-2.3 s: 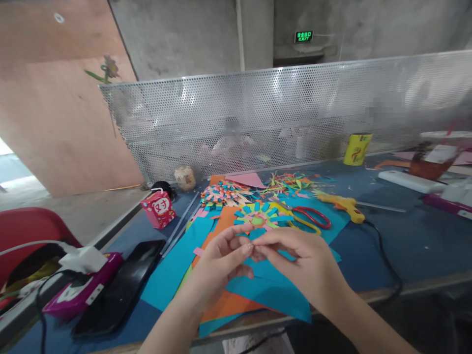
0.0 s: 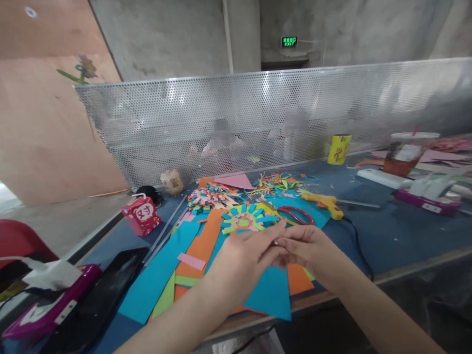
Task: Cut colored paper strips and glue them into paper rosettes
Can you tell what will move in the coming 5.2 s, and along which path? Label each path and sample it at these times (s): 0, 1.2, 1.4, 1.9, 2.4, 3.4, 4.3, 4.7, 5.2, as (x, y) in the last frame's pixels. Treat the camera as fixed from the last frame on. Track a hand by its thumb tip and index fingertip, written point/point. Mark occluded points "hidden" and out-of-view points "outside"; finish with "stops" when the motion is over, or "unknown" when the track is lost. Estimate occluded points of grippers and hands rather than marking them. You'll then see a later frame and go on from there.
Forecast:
yellow hot glue gun: (326, 203) (326, 203) (326, 203) (326, 203) (326, 203) (326, 203) (315, 196) (320, 185) (283, 164)
left hand: (282, 249)/(288, 225) (274, 244)/(289, 225) (273, 239)/(263, 198) (245, 215)/(246, 209) (233, 211)/(232, 208) (268, 253)/(243, 205) (233, 212)/(230, 213) (241, 215)/(236, 207) (236, 212)/(231, 207)
right hand: (274, 239)/(271, 246) (283, 231)/(274, 228) (280, 234)/(276, 232) (302, 236)/(312, 247) (451, 293)/(442, 274) (257, 261)/(251, 258) (307, 195)/(323, 203) (315, 190)/(326, 194) (282, 174)/(290, 175)

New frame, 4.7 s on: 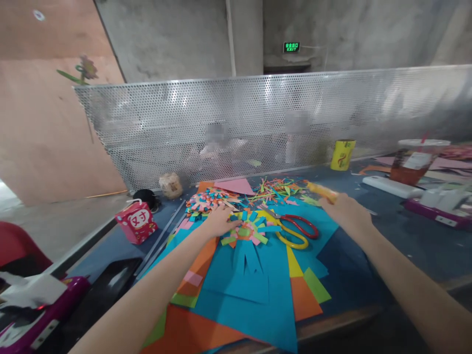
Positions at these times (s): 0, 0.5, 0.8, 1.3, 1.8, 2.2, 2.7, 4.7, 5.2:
multicolored paper rosette: (245, 231) (245, 232) (250, 237) (233, 238) (221, 240) (219, 241) (220, 242) (220, 235) (225, 245)
yellow hot glue gun: (326, 194) (288, 173) (275, 182) (275, 188) (260, 198) (251, 206) (252, 206) (306, 195) (317, 210)
left hand: (242, 224)/(237, 215) (236, 221)/(231, 214) (237, 224)/(234, 221) (225, 223)/(216, 219) (214, 233)/(204, 225) (212, 234)/(204, 227) (212, 234)/(204, 226) (211, 232)/(202, 226) (216, 234)/(207, 228)
right hand: (321, 199)/(332, 203) (286, 182)/(294, 183) (276, 189)/(279, 194) (272, 200)/(278, 197) (268, 209)/(271, 199) (267, 211)/(264, 209) (268, 214)/(262, 211) (304, 194)/(310, 193) (257, 208)/(263, 221)

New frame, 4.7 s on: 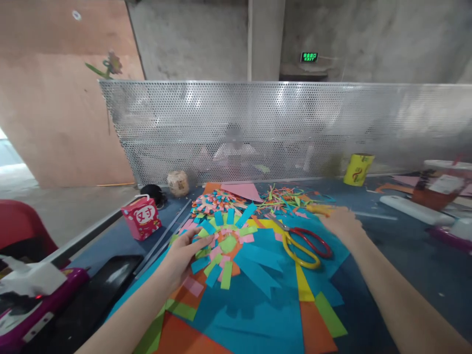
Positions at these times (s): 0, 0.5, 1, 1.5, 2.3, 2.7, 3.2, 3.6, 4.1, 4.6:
multicolored paper rosette: (229, 244) (236, 255) (240, 259) (240, 260) (242, 262) stops
yellow hot glue gun: (320, 209) (334, 227) stops
left hand: (218, 238)/(208, 230) (223, 241)/(213, 233) (229, 244)/(217, 234) (229, 244)/(220, 235) stops
right hand: (318, 208)/(325, 207) (270, 219)/(274, 233) (269, 232)/(272, 231) (272, 235)/(262, 227) (263, 236)/(260, 223) (263, 236)/(265, 231) (264, 234)/(265, 235) (263, 235)/(263, 236) (264, 239)/(264, 237) (265, 241)/(262, 237)

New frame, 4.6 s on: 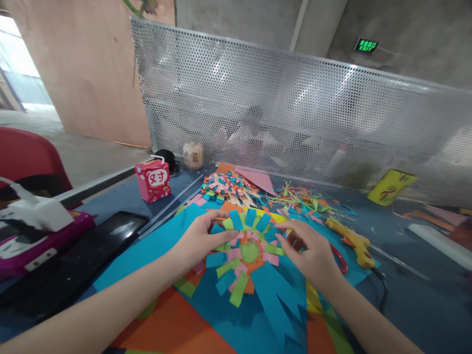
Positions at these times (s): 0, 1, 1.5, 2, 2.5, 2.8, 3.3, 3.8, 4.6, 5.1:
multicolored paper rosette: (250, 253) (250, 253) (251, 255) (251, 255) (248, 242) (246, 212) (270, 207) (271, 218) (269, 221) (252, 246)
left hand: (243, 231)/(232, 219) (244, 230)/(233, 218) (246, 233)/(234, 220) (245, 234)/(234, 222) (238, 224)/(225, 214) (244, 211)/(227, 204) (219, 180)/(223, 184) (230, 217)/(230, 203) (231, 221)/(230, 199) (226, 216)/(229, 196)
right hand: (280, 236)/(277, 231) (274, 234)/(274, 230) (274, 238)/(275, 232) (275, 238)/(275, 231) (297, 225)/(295, 215) (250, 252)/(247, 225) (290, 201)/(287, 200) (284, 213)/(283, 208) (286, 217)/(285, 213) (275, 276)/(254, 275)

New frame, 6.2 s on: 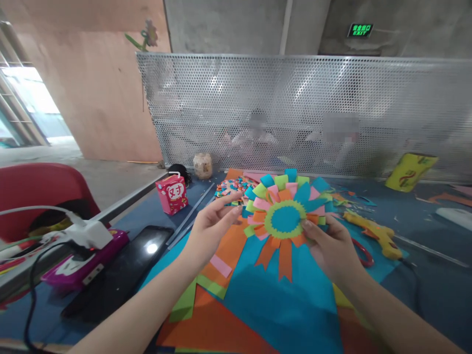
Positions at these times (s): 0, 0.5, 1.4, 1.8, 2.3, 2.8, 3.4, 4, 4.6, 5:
multicolored paper rosette: (285, 218) (284, 218) (288, 210) (287, 211) (278, 208) (274, 209) (270, 214) (273, 208) (277, 212) (305, 186)
left hand: (240, 207)/(242, 193) (243, 210)/(239, 194) (231, 206)/(227, 199) (223, 207)/(222, 209) (237, 211)/(237, 205) (242, 211)/(238, 209) (245, 216)/(228, 211) (250, 222)/(232, 212) (245, 213)/(234, 209) (247, 219)/(236, 212)
right hand: (303, 220)/(304, 217) (300, 219)/(302, 218) (303, 214)/(305, 210) (306, 212)/(310, 214) (296, 221)/(304, 221) (292, 224)/(294, 221) (294, 238)/(288, 221) (293, 219)/(292, 208) (298, 212)/(296, 211) (328, 197)/(329, 192)

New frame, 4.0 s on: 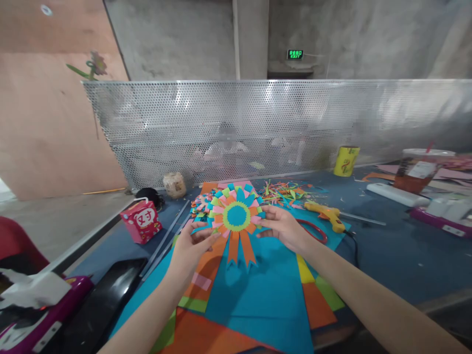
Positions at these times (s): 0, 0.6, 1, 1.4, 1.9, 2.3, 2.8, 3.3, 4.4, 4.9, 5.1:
multicolored paper rosette: (236, 215) (240, 217) (258, 191) (266, 188) (270, 183) (247, 206) (229, 257) (234, 275) (234, 275) hidden hidden
cut piece of blue paper: (249, 285) (249, 285) (249, 285) (258, 274) (214, 219) (177, 214) (138, 208) (228, 229) (244, 230) (233, 239) (233, 239)
left hand: (221, 232)/(205, 226) (215, 225)/(207, 223) (218, 230)/(209, 225) (255, 323)/(261, 259) (187, 228)/(191, 222) unknown
right hand: (257, 221)/(256, 211) (261, 213)/(261, 212) (279, 196)/(281, 191) (288, 190)/(287, 188) (290, 191)/(289, 186) (270, 210)/(263, 203) (243, 253)/(235, 244) (256, 213)/(247, 203) (260, 222)/(257, 212) (255, 277)/(243, 263) (264, 264)/(255, 265)

